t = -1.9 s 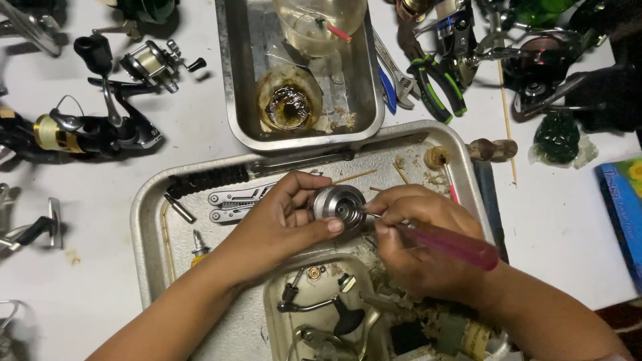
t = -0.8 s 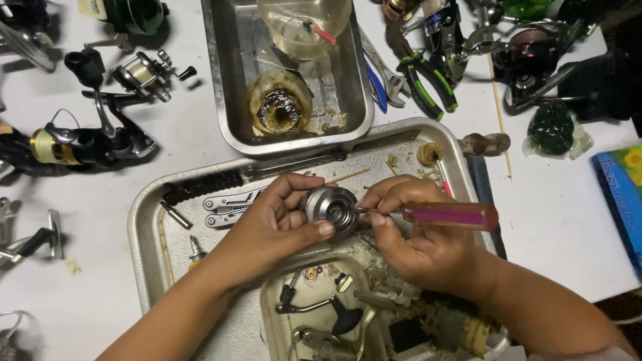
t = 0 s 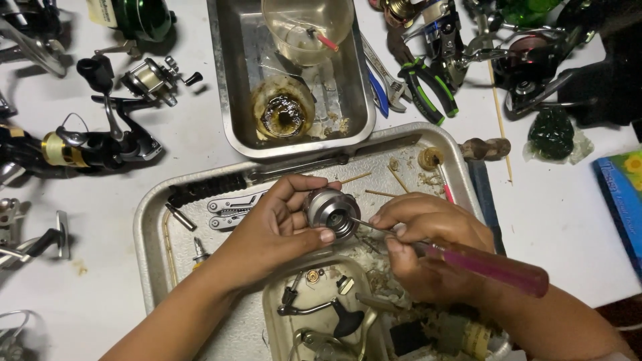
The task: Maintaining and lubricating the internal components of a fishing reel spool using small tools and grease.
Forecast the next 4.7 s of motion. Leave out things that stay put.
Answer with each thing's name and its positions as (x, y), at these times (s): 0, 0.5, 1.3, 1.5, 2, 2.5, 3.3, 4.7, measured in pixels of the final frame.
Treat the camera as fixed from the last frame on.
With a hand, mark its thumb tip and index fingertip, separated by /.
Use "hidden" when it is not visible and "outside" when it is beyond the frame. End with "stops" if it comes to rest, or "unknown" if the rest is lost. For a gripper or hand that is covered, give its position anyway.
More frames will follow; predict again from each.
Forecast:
silver fishing reel spool: (333, 214) (329, 211) (333, 222) (334, 226) (334, 225) (330, 219) (330, 218) (263, 157)
pink-handled screwdriver: (456, 256) (469, 261) (472, 248) (457, 243) (435, 247) (408, 257) (449, 238) (399, 272)
left hand: (330, 241)/(330, 193) (323, 232)/(329, 181) (327, 231)/(342, 203) (335, 259)/(345, 206) (338, 264)/(346, 205) (340, 258)/(340, 199) (338, 256)/(338, 197) (286, 193)/(258, 134)
right hand: (393, 240)/(401, 237) (399, 244)/(409, 241) (407, 234)/(414, 228) (396, 236)/(399, 229) (385, 238)/(385, 233) (370, 239)/(370, 234) (389, 231)/(395, 223) (439, 297)/(419, 271)

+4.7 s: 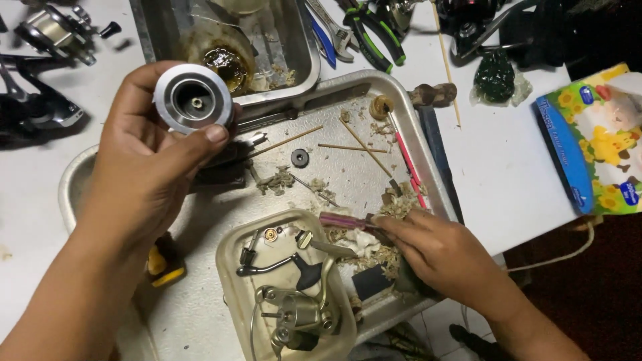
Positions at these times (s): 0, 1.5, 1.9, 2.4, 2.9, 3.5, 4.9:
silver fishing reel spool: (194, 101) (271, 175) (272, 177) (274, 179) (273, 176) stops
thin wooden stick: (353, 148) (326, 161) (313, 165) (322, 158) (318, 174) (325, 166) (304, 190)
left hand: (223, 139)/(185, 76) (283, 208)/(285, 161) (284, 207)/(284, 162) (285, 209)/(285, 163) (284, 209)/(285, 162) (283, 209)/(283, 157) (281, 209)/(277, 154)
right hand: (398, 241)/(377, 218) (318, 162)/(312, 159) (301, 167)/(296, 163) (311, 158)/(308, 155) (300, 175)/(302, 172) (313, 166)/(311, 163) (310, 192)/(312, 190)

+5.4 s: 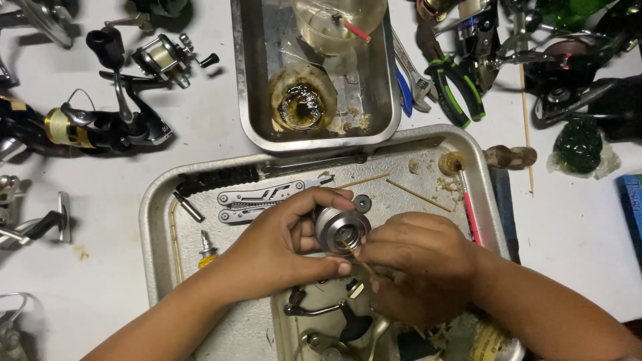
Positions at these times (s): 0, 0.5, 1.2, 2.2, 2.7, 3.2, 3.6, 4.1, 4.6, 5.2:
silver fishing reel spool: (342, 231) (340, 227) (337, 226) (338, 230) (338, 228) (337, 227) (337, 226) (337, 226) (336, 223) (334, 220)
thin wooden stick: (364, 265) (373, 238) (374, 244) (380, 242) (374, 242) (374, 253) (385, 212) (388, 215) (390, 211) (371, 235)
right hand: (376, 272)/(362, 259) (389, 264)/(393, 250) (376, 259)/(381, 251) (376, 252)/(381, 245) (379, 246)/(384, 249) (363, 252)/(374, 252) (379, 220)/(379, 208) (382, 222)/(381, 213) (382, 215)/(383, 209) (368, 238)/(376, 238)

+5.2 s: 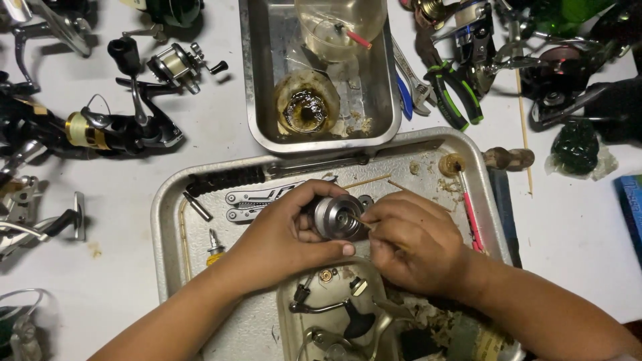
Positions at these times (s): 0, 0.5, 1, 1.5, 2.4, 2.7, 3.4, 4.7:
silver fishing reel spool: (339, 218) (337, 214) (336, 210) (336, 208) (331, 206) (333, 210) (329, 201) (328, 202)
thin wooden stick: (375, 231) (391, 203) (396, 209) (402, 216) (394, 225) (369, 227) (388, 214) (389, 230)
left hand: (351, 255)/(347, 202) (352, 252)/(346, 196) (352, 251)/(344, 194) (350, 246)/(342, 191) (352, 239)/(339, 188) (351, 241)/(340, 190) (349, 232)/(334, 182) (347, 234)/(334, 184)
right hand: (372, 234)/(380, 233) (384, 212)/(386, 204) (385, 217)/(390, 206) (395, 223)/(400, 215) (385, 230)/(395, 224) (366, 232)/(375, 236) (382, 227)/(382, 217) (374, 229)/(356, 226)

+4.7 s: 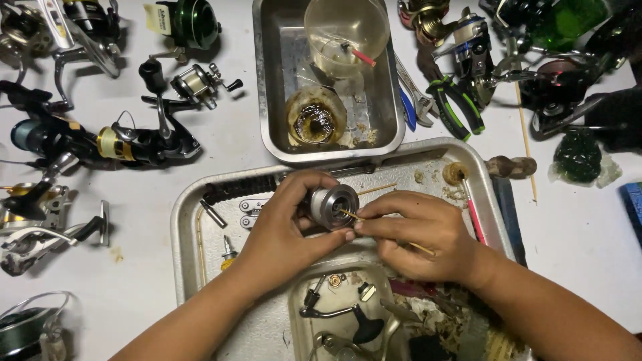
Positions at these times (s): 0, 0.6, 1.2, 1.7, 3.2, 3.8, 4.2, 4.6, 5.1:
silver fishing reel spool: (334, 207) (329, 203) (324, 202) (326, 203) (330, 205) (320, 191) stops
thin wooden stick: (391, 233) (348, 208) hidden hidden hidden hidden hidden hidden hidden
left hand: (352, 237)/(340, 190) (348, 230)/(334, 188) (344, 228)/(329, 183) (347, 230)/(330, 183) (349, 242)/(334, 186) (338, 225)/(317, 174) stops
right hand: (378, 232)/(360, 229) (378, 234)/(352, 217) (355, 237)/(344, 218) (365, 205)/(364, 202) (390, 203)/(401, 203) (383, 198)/(395, 201) (378, 211)/(386, 209) (386, 216)/(390, 206) (387, 207)/(388, 206)

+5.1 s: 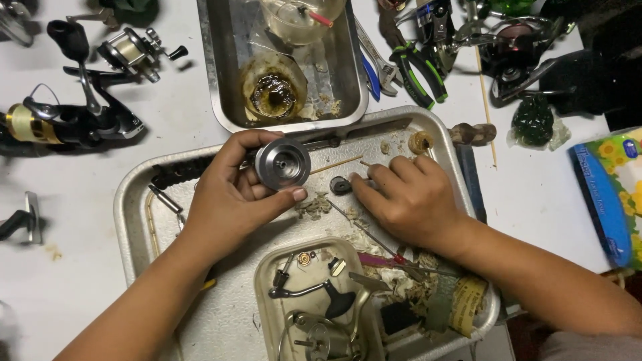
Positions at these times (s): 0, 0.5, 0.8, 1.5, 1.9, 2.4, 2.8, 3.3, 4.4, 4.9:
silver fishing reel spool: (282, 165) (282, 164) (280, 162) (281, 163) (279, 165) (281, 166) (282, 166) (313, 204) (312, 210) (339, 167)
dark gray drag washer: (342, 185) (342, 186) (342, 186) (363, 184) (397, 155) (399, 160) (394, 163) (342, 181) hidden hidden
left hand: (302, 198)/(281, 145) (301, 197)/(278, 145) (299, 196)/(275, 143) (298, 193)/(276, 143) (296, 198)/(273, 146) (298, 198)/(276, 146) (298, 198)/(277, 146) (317, 243)/(328, 178) (315, 242)/(317, 159) (284, 187)/(316, 150)
right hand: (353, 178)/(354, 176) (364, 173)/(359, 163) (365, 209)/(362, 193) (367, 183)/(359, 173) (404, 153)/(405, 157) (412, 159)/(409, 161) (408, 162)/(403, 164) (351, 177)/(349, 178) (327, 243)/(290, 188) (358, 140)/(328, 138)

